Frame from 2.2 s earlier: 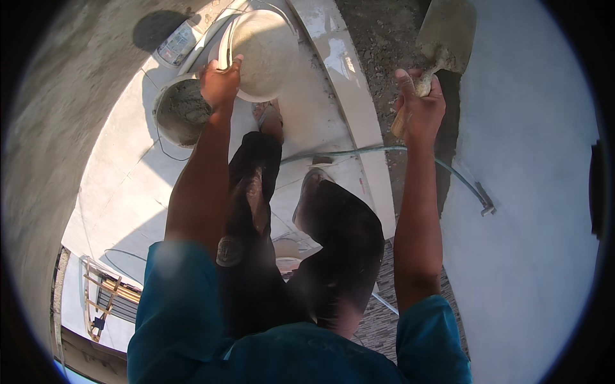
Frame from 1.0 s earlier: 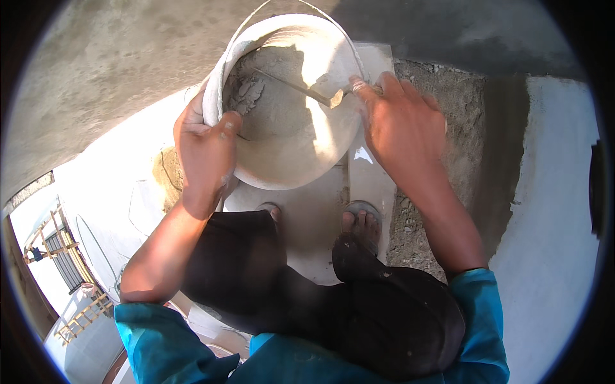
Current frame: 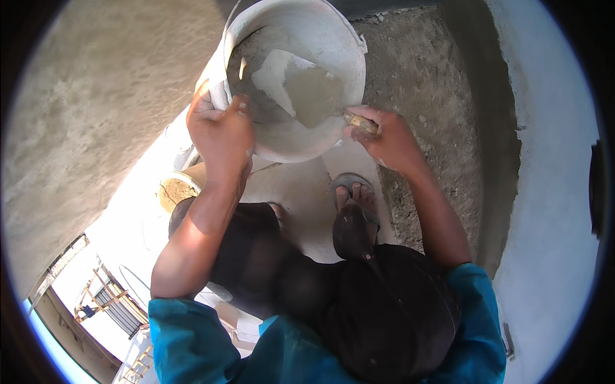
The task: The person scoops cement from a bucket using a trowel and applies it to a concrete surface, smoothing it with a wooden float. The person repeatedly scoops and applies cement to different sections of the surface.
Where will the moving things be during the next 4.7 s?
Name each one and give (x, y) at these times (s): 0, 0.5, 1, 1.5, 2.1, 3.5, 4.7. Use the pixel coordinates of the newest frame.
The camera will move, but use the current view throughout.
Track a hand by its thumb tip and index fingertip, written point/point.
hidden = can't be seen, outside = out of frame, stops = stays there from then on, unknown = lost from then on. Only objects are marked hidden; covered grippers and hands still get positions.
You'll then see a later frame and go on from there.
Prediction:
white plastic bucket with wire handle: (286, 79) (242, 103) (206, 134) (208, 129) (214, 129) (212, 126) (212, 120)
metal trowel with wooden handle: (309, 94) (382, 78) (362, 64) (343, 56) (337, 52) (355, 74) (343, 72)
left hand: (239, 101)/(234, 84) (188, 126)/(189, 111) (158, 157)/(156, 141) (160, 149)/(154, 130) (164, 149)/(159, 127) (159, 147)/(154, 125) (160, 141)/(156, 119)
right hand: (347, 132)/(349, 112) (406, 122)/(405, 109) (374, 94)/(378, 87) (360, 82)/(364, 73) (357, 84)/(362, 70) (371, 102)/(377, 92) (362, 103)/(368, 89)

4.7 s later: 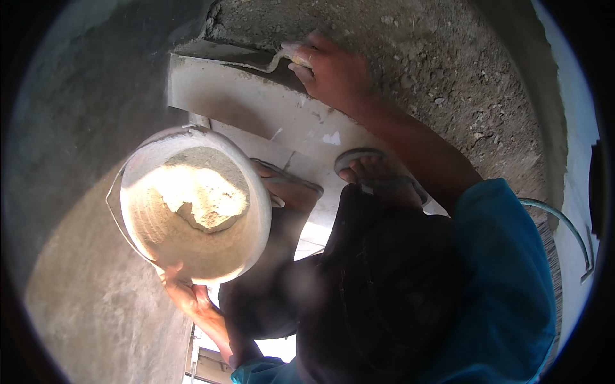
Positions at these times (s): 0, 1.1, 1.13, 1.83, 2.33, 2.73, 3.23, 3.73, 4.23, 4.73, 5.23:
white plastic bucket with wire handle: (196, 204) (193, 206) (193, 206) (193, 202) (195, 205) (196, 203) (209, 188) (227, 185) (239, 180) (253, 196) (249, 199)
metal trowel with wooden handle: (248, 61) (281, 70) (281, 70) (278, 64) (260, 61) (249, 76) (313, 46) (248, 142) (247, 149) (261, 159) (288, 131)
left hand: (177, 262)/(164, 242) (176, 264)/(166, 244) (176, 264)/(165, 244) (176, 263)/(164, 243) (177, 262)/(167, 243) (176, 262)/(167, 243) (193, 254)/(179, 238) (228, 248)/(210, 236) (250, 242)/(228, 231) (256, 235)/(229, 228) (251, 233)/(228, 225)
right hand: (298, 70)/(291, 49) (332, 84)/(323, 68) (331, 85)/(322, 69) (329, 80)/(325, 57) (313, 73)/(305, 53) (309, 87)/(298, 62) (389, 83)/(381, 45) (335, 131)/(309, 107) (327, 146)/(295, 124) (321, 153)/(291, 137) (344, 142)/(330, 118)

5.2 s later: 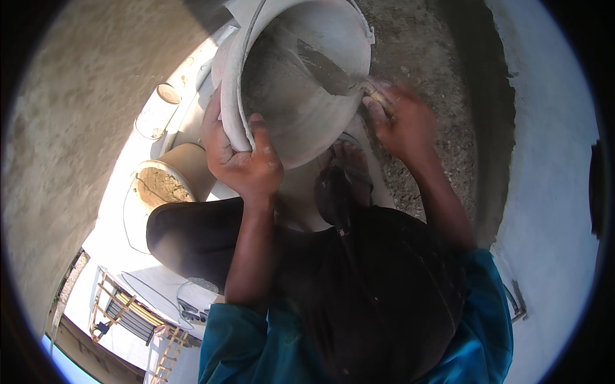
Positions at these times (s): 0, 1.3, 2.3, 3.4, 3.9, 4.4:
white plastic bucket with wire handle: (293, 82) (217, 76) (220, 73) (217, 69) (222, 66) (222, 64)
metal trowel with wooden handle: (330, 75) (364, 73) (335, 58) (350, 93) (353, 93) (358, 99)
left hand: (257, 120)/(243, 97) (171, 117)/(163, 108) (173, 116)/(160, 103) (173, 110)/(157, 97) (175, 104)/(159, 92) (174, 101)/(159, 89)
right hand: (365, 104)/(365, 83) (380, 104)/(381, 93) (357, 89)/(360, 78) (370, 121)/(374, 110) (373, 124)/(376, 112) (383, 134)/(387, 119)

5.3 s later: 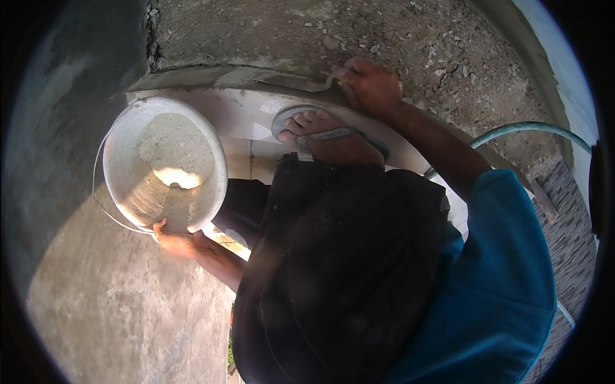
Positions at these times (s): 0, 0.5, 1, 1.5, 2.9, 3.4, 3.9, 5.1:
white plastic bucket with wire handle: (164, 165) (165, 163) (169, 161) (169, 161) (177, 155) (169, 154) (164, 158) (162, 161)
metal trowel with wooden handle: (296, 83) (295, 90) (269, 65) (238, 76) (210, 127) (275, 68) (348, 68) (328, 89)
left hand: (158, 220)/(157, 212) (155, 220)/(157, 213) (162, 218)/(158, 213) (163, 218)/(157, 212) (182, 192)/(151, 184) (159, 210)/(146, 202) (157, 213)/(154, 208) (151, 213)/(151, 208)
right hand: (344, 86)/(338, 73) (346, 98)/(335, 81) (311, 66)/(306, 52) (283, 74)/(274, 61) (252, 119)/(240, 107) (338, 78)/(326, 61) (382, 78)/(377, 62) (374, 93)/(365, 78)

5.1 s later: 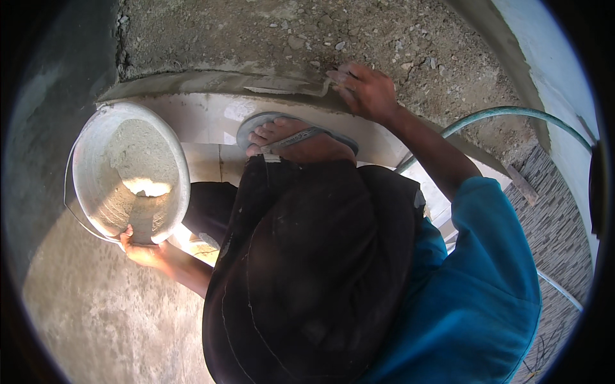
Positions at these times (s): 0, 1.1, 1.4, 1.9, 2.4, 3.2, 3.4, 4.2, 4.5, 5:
metal trowel with wooden handle: (293, 88) (328, 87) (328, 94) (332, 99) (319, 75) (358, 95) (357, 98) (362, 113) (348, 87) (337, 95)
left hand: (125, 227)/(125, 222) (132, 232)/(121, 223) (138, 231)/(122, 223) (119, 226)/(120, 222) stops
right hand: (340, 89)/(331, 75) (371, 93)/(365, 82) (373, 100)/(370, 94) (375, 105)/(365, 89) (359, 81)/(353, 67) (397, 101)/(393, 91) (396, 105)/(396, 100) (402, 123)/(398, 110) (390, 95)/(388, 81) (380, 100)/(378, 93)

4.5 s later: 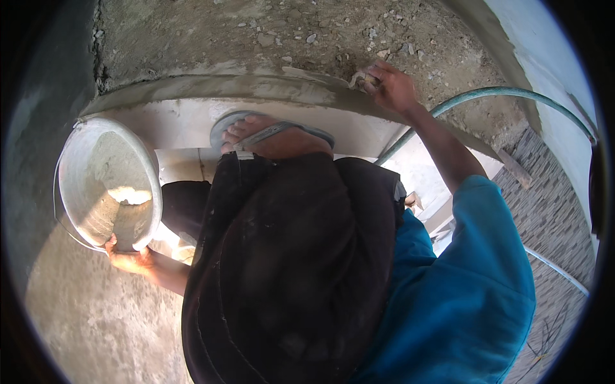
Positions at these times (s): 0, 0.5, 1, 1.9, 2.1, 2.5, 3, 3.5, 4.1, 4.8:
metal trowel with wooden handle: (323, 80) (312, 89) (319, 100) (255, 84) (252, 89) (257, 70) (252, 81) (244, 69) (238, 80) (210, 72)
right hand: (367, 84)/(363, 70) (356, 90)/(354, 83) (360, 106)/(353, 86) (299, 77)/(290, 63) (298, 80)/(288, 66) (298, 66)/(292, 53) (291, 76)/(283, 63) (284, 64)/(277, 51) (275, 74)/(269, 61) (248, 66)/(242, 52)

